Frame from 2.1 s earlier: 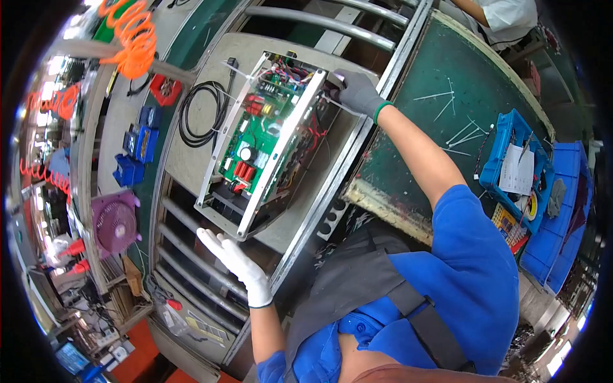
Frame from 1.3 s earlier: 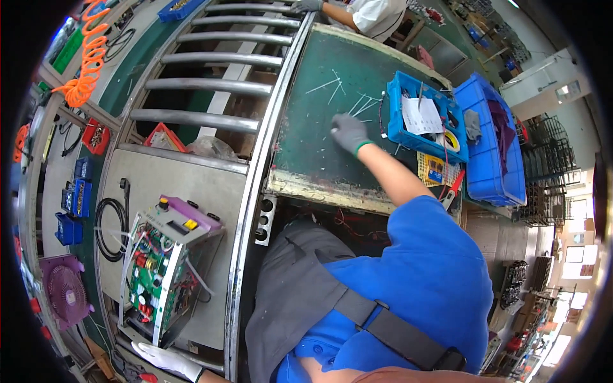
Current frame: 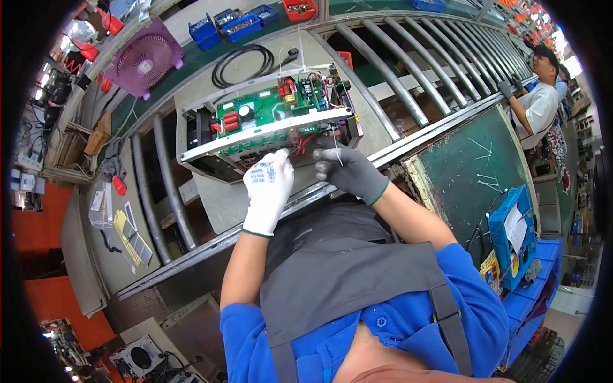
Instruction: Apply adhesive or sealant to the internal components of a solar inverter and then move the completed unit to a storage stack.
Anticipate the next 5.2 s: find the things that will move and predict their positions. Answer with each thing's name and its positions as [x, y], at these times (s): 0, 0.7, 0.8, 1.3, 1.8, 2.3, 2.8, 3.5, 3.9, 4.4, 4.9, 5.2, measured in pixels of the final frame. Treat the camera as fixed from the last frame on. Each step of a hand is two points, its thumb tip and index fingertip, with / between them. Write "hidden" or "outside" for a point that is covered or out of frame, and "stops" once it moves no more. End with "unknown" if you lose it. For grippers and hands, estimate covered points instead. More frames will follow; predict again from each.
left hand: [288, 162]/[286, 155] [310, 168]/[312, 155] [310, 168]/[312, 156] [312, 163]/[314, 153] [313, 161]/[317, 158] [310, 165]/[310, 161] [309, 165]/[310, 161] [309, 159]/[305, 153] [293, 179]/[281, 157] [309, 164]/[304, 146] [319, 165]/[332, 152] [319, 169]/[333, 158]
right hand: [321, 154]/[311, 145] [320, 150]/[315, 147] [324, 150]/[319, 146] [331, 156]/[323, 151] [334, 150]/[325, 149] [328, 155]/[321, 151] [323, 161]/[319, 156] [321, 166]/[318, 158] [329, 163]/[328, 147] [306, 155]/[307, 146] [296, 158]/[299, 143] [293, 153]/[294, 146]

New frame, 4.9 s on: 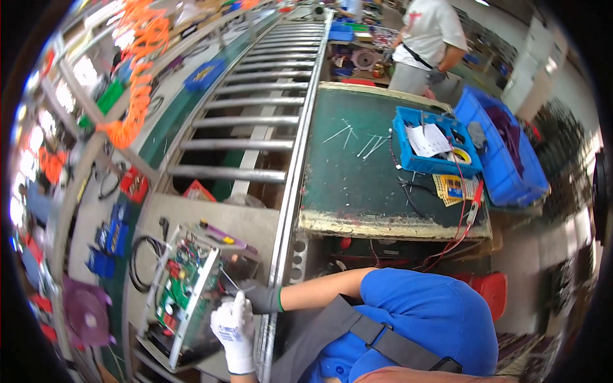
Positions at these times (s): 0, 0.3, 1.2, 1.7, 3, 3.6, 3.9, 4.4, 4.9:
white zip tie: [369, 146] [369, 146] [369, 146] [364, 143] [244, 306] [237, 289] [216, 291] [234, 267] [223, 288]
left hand: [245, 304]/[240, 290] [248, 305]/[246, 291] [216, 315]/[211, 303] [269, 321]/[268, 315] [269, 311]/[268, 308] [259, 310]/[240, 303] [249, 295]/[244, 295] [246, 310]/[231, 306] [247, 288]/[236, 282]
right hand: [233, 306]/[225, 295] [229, 304]/[224, 299] [229, 310]/[220, 297] [368, 145]/[367, 144] [267, 302]/[266, 306] [250, 284]/[246, 279] [241, 290]/[239, 291] [254, 259]/[248, 255] [238, 273]/[231, 268]

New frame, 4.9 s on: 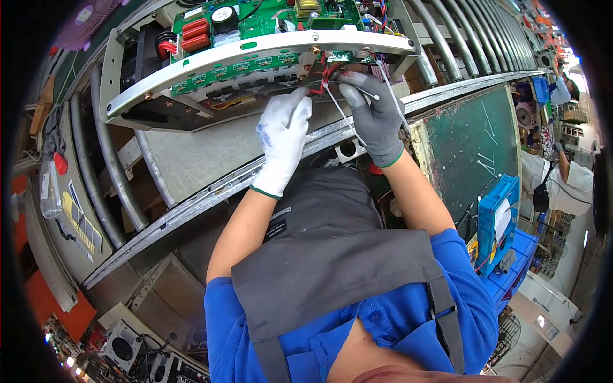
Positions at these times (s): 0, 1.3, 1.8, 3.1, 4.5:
left hand: [308, 108]/[306, 90] [324, 100]/[324, 101] [321, 90]/[324, 92] [329, 103]/[329, 99] [326, 91]/[328, 100]
right hand: [340, 88]/[344, 76] [339, 88]/[346, 85] [338, 87]/[342, 83] [345, 94]/[342, 82] [357, 91]/[346, 89]

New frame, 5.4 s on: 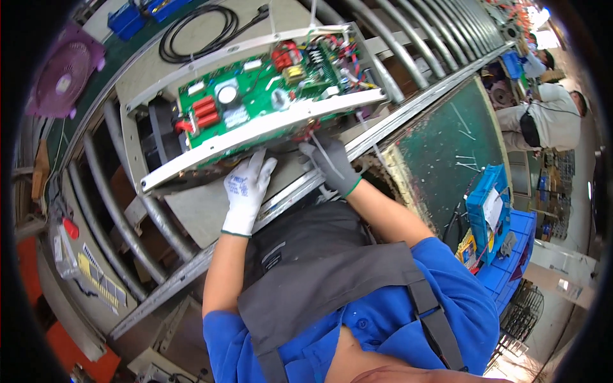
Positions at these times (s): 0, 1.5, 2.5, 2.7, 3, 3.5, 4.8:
open inverter chassis with green circuit board: [254, 107] [232, 114] [196, 132] [195, 134] [176, 166] [177, 181] [177, 181]
black-handled cutting pliers: [453, 222] [453, 222] [453, 222] [453, 222] [453, 222] [454, 222] [278, 176]
left hand: [273, 161]/[263, 148] [136, 179]/[141, 163] [90, 211]/[93, 191] [170, 249]/[143, 230] [130, 213]/[123, 197] [138, 339]/[109, 311] [258, 190]/[264, 187]
right hand: [301, 142]/[300, 143] [379, 104]/[353, 111] [289, 43]/[274, 48] [254, 31]/[239, 59] [288, 113]/[267, 101] [442, 220]/[449, 222] [288, 192]/[284, 169]

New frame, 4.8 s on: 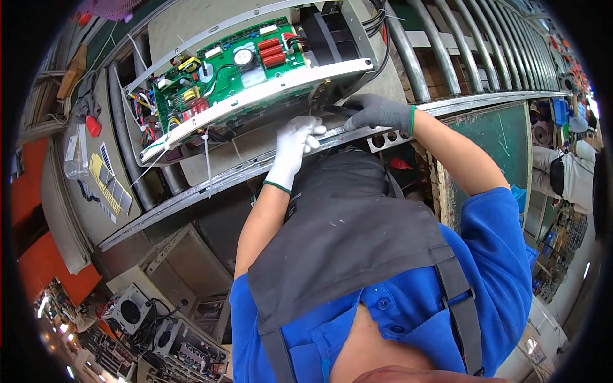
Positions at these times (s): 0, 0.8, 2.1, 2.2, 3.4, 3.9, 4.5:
black-handled cutting pliers: [340, 110] [272, 127] [239, 117] [244, 115] [290, 64] [230, 29] [225, 58]
left hand: [311, 121]/[316, 122] [241, 143]/[246, 145] [179, 173]/[172, 145] [188, 166]/[187, 140] [128, 165]/[129, 152] [165, 51]/[174, 44] [161, 61]/[167, 57]
right hand: [344, 129]/[342, 111] [277, 151]/[277, 123] [260, 131]/[212, 91] [264, 130]/[218, 93] [251, 98]/[243, 56] [231, 33]/[221, 1] [221, 29]/[211, 26]

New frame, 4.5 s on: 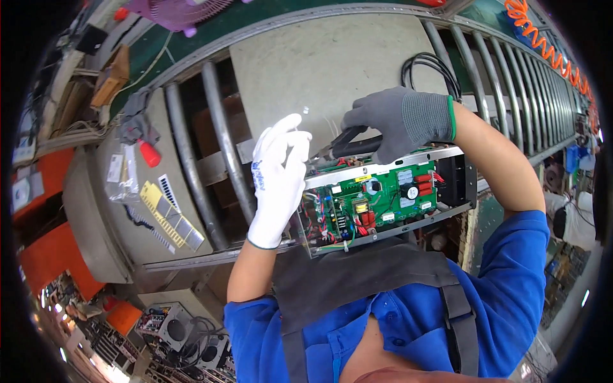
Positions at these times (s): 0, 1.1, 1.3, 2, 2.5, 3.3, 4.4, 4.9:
open inverter chassis with green circuit board: [383, 199] [383, 199] [383, 199] [383, 199] [383, 199] [340, 231] [284, 252] [283, 279]
black-handled cutting pliers: [347, 146] [372, 143] [368, 149] [453, 86] [485, 270] hidden hidden hidden
left hand: [299, 146]/[305, 143] [325, 122]/[331, 128] [337, 138]/[345, 143] [223, 187]/[200, 175] [371, 186]/[372, 152] [376, 269]/[381, 267] [304, 264]/[295, 257] [320, 295]/[308, 291]
right hand: [381, 151]/[357, 127] [399, 150]/[384, 138] [396, 157]/[382, 146] [454, 108]/[454, 78] [478, 262]/[491, 262] [376, 222]/[374, 221] [341, 240]/[342, 232] [338, 245]/[341, 239]

